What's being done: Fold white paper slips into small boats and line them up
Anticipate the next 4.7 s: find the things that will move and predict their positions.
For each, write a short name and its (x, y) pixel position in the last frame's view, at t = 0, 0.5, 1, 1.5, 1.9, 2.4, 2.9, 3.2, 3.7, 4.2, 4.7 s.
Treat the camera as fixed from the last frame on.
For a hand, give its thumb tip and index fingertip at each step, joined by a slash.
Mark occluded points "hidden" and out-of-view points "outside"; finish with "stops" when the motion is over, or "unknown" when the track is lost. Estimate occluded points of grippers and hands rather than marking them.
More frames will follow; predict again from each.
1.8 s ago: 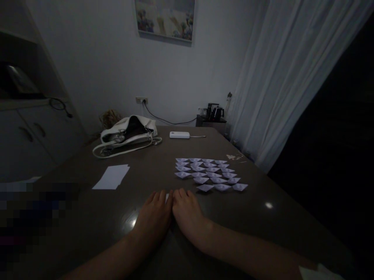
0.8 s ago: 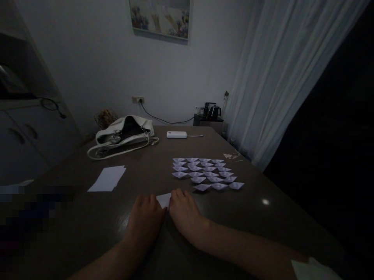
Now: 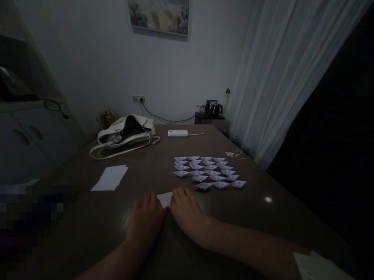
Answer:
folded white paper slip: (165, 199) (172, 194) (166, 201) (162, 203) (167, 201) (164, 202) (163, 204) (166, 203) (166, 201) (165, 214) (163, 206)
left hand: (163, 205)/(157, 208) (160, 211)/(174, 196) (159, 207)/(162, 197) (160, 207)/(160, 201) (160, 207)/(159, 202) (158, 201)/(160, 197) (157, 193)/(158, 194) (159, 196)/(157, 197) (159, 194)/(158, 196) (165, 202)/(166, 204) (160, 198)/(160, 202)
right hand: (174, 203)/(175, 201) (175, 202)/(174, 197) (175, 201)/(174, 201) (170, 202)/(165, 199) (179, 200)/(176, 200) (175, 201)/(170, 191) (172, 198)/(172, 201) (173, 196)/(172, 195) (173, 193)/(174, 193) (169, 201)/(167, 202) (174, 193)/(173, 195)

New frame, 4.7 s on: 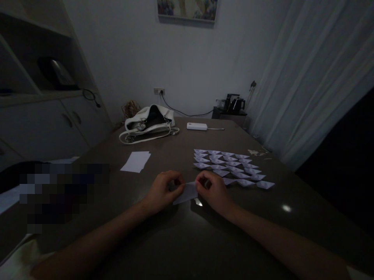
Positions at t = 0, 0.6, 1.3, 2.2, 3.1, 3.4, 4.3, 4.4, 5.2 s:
folded white paper slip: (187, 193) (189, 195) (188, 185) (186, 192) (192, 190) (194, 192) (189, 193) stops
left hand: (184, 185)/(183, 188) (184, 189)/(187, 189) (175, 173)/(176, 175) (178, 181)/(175, 188) (187, 184)/(192, 182) (190, 189)/(192, 186) (187, 182)/(187, 185) stops
right hand: (197, 182)/(196, 184) (191, 189)/(192, 193) (200, 181)/(203, 185) (198, 186)/(197, 186) (194, 179)/(197, 182) (192, 182)/(193, 183) (192, 182)/(189, 184) (191, 183)/(189, 184) (191, 185)/(190, 184)

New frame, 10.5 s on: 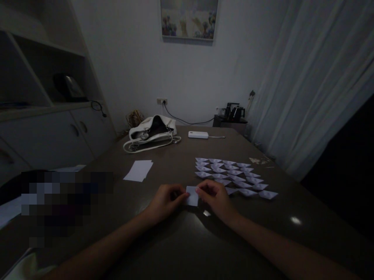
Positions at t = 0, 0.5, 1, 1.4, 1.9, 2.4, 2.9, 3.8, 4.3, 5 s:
folded white paper slip: (192, 196) (193, 195) (193, 194) (193, 193) (193, 193) (193, 194) (188, 203) (189, 209) (188, 215) (191, 208)
left hand: (189, 194)/(186, 201) (189, 192)/(189, 197) (188, 194)/(187, 200) (189, 194)/(188, 200) (190, 196)/(187, 203) (190, 197)/(185, 206) (184, 193)/(181, 203) (184, 201)/(178, 208) (184, 204)/(179, 210) (185, 203)/(181, 210)
right hand: (196, 189)/(197, 191) (197, 188)/(197, 190) (196, 188)/(197, 190) (197, 187)/(198, 190) (198, 186)/(198, 190) (196, 188)/(198, 191) (193, 194)/(194, 197) (192, 197)/(192, 201) (190, 201)/(189, 203) (193, 196)/(193, 199)

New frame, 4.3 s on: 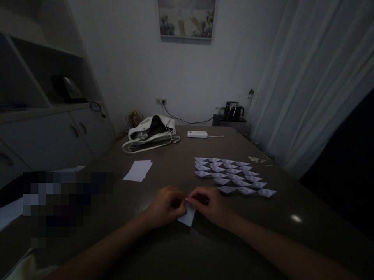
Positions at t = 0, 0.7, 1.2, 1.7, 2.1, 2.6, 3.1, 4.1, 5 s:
folded white paper slip: (188, 214) (190, 207) (191, 204) (192, 201) (193, 196) (193, 195) (196, 200) (194, 204) (190, 191)
left hand: (183, 203)/(179, 209) (184, 202)/(180, 209) (184, 202)/(181, 209) (185, 200)/(181, 207) (185, 197)/(180, 205) (185, 195)/(181, 203) (186, 200)/(184, 206) (188, 202)/(185, 208) (186, 192)/(182, 205)
right hand: (189, 200)/(188, 202) (192, 195)/(192, 198) (193, 192)/(193, 195) (195, 189)/(195, 192) (197, 186)/(198, 190) (198, 184)/(199, 188) (192, 192)/(194, 196) (192, 194)/(193, 201) (190, 194)/(194, 201)

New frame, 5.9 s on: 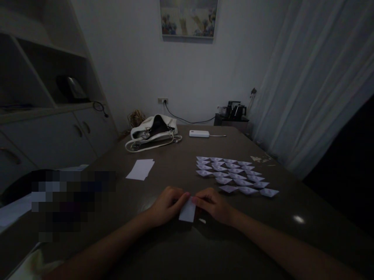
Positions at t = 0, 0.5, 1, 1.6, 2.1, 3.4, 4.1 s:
folded white paper slip: (188, 210) (186, 200) (190, 191) (191, 188) (189, 187) (188, 193) (186, 188)
left hand: (190, 194)/(180, 210) (186, 187)/(177, 203) (189, 191)/(181, 207) (189, 190)/(184, 206) (188, 188)/(182, 206) (190, 195)/(189, 204) (181, 182)/(182, 194)
right hand: (191, 198)/(198, 214) (188, 206)/(195, 217) (191, 197)/(196, 208) (192, 196)/(193, 207) (192, 192)/(190, 202) (191, 197)/(189, 197) (195, 189)/(197, 199)

